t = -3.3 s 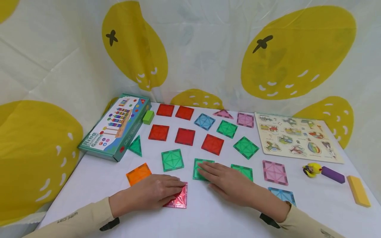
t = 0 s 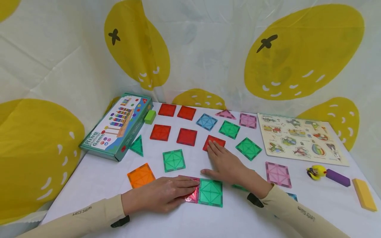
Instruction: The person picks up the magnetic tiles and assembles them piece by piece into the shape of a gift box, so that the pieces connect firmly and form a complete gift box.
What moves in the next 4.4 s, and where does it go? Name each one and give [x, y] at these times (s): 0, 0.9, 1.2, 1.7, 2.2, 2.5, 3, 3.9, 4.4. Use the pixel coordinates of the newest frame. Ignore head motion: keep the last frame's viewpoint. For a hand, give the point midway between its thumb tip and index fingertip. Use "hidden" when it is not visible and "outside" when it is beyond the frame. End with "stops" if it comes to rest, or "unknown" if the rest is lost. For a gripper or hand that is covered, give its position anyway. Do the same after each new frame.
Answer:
red square magnetic tile: [214, 145] [211, 163] [212, 167] stops
green square magnetic tile: [174, 161] [174, 161] [174, 161] [174, 161] [174, 160] [177, 160] [186, 163] [189, 165] [190, 167]
right hand: [208, 161] [209, 184] [209, 188] stops

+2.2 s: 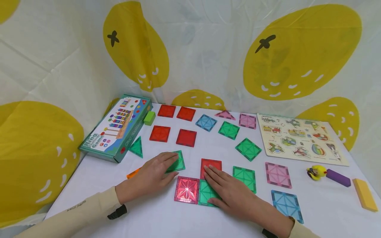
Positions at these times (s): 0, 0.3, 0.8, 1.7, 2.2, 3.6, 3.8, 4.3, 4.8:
green square magnetic tile: [174, 161] [177, 161] [185, 164] [188, 166] stops
red square magnetic tile: [186, 138] [186, 138] [186, 138] [186, 138] [186, 138] [188, 144] [189, 147] stops
left hand: [183, 168] [187, 171] [195, 175] unknown

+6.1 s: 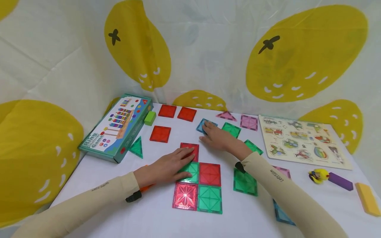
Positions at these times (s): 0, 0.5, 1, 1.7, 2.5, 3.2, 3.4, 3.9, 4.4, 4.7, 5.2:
red square magnetic tile: [185, 196] [185, 196] [185, 196] [185, 196] [184, 202] [182, 206] stops
green square magnetic tile: [210, 199] [210, 199] [210, 199] [210, 199] [209, 205] [207, 210] stops
red square magnetic tile: [210, 174] [210, 174] [210, 174] [210, 174] [209, 179] [208, 183] stops
green square magnetic tile: [188, 172] [188, 172] [188, 172] [188, 172] [187, 177] [186, 180] stops
blue square magnetic tile: [207, 128] [210, 140] [210, 150] [209, 155] [209, 158] [208, 161] stops
red square magnetic tile: [167, 111] [167, 111] [167, 111] [167, 111] [167, 111] [168, 112] [168, 112] [174, 117] [183, 125] [186, 128] [189, 133]
red square magnetic tile: [187, 114] [187, 114] [187, 114] [187, 114] [187, 114] [187, 114] [187, 114] [189, 118] [200, 125] [203, 128] [206, 133]
left hand: [197, 167] [197, 168] [196, 168] [197, 168] [196, 172] [182, 119] [178, 119] [183, 127] [192, 136] [195, 139] [198, 145]
right hand: [205, 132] [208, 150] [209, 162] [208, 168] [207, 170] [206, 174] stops

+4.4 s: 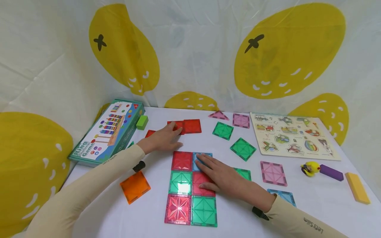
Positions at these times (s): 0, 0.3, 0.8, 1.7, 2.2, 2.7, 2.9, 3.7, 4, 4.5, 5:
red square magnetic tile: [175, 128] [178, 130] [182, 135] [184, 143] stops
red square magnetic tile: [192, 126] [196, 129] [199, 134] [203, 144] stops
orange square magnetic tile: [135, 187] [135, 187] [135, 187] [135, 187] [135, 187] [135, 187] [135, 187] [135, 187] [135, 187] [137, 186] [150, 179]
left hand: [185, 138] [188, 141] [191, 146] [193, 156] [193, 157] [193, 157] [193, 157] [176, 153] [157, 168] [142, 187] [159, 183]
right hand: [201, 175] [201, 175] [201, 175] [201, 175] [202, 170] [201, 169] [199, 165] stops

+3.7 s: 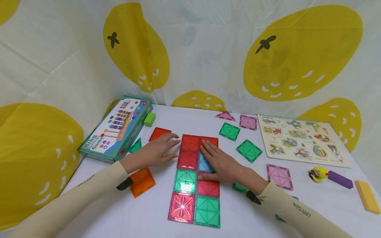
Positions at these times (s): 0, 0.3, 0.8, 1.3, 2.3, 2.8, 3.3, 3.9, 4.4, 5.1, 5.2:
orange square magnetic tile: [142, 182] [142, 182] [144, 180] [156, 175] [165, 178] [166, 182] stops
red square magnetic tile: [160, 136] [160, 136] [160, 136] [160, 136] [160, 136] [161, 137] [162, 140] [167, 152] [169, 158] stops
left hand: [182, 151] [163, 165] [148, 183] [164, 180] [174, 183] [169, 146] [169, 147] [176, 158] [180, 164] [182, 170] [181, 170]

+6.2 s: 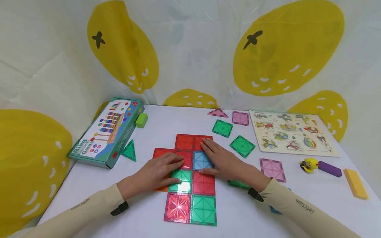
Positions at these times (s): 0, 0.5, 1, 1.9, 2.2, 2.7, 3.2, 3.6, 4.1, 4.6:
green square magnetic tile: [238, 182] [238, 182] [236, 175] [226, 183] stops
green square magnetic tile: [242, 146] [242, 146] [242, 146] [242, 146] [242, 146] [242, 146] [234, 149] [226, 157] [224, 162] [223, 163]
right hand: [204, 159] [230, 168] [235, 184] [223, 194] [223, 196] [233, 161] [230, 157] [222, 168] [220, 173] [217, 160]

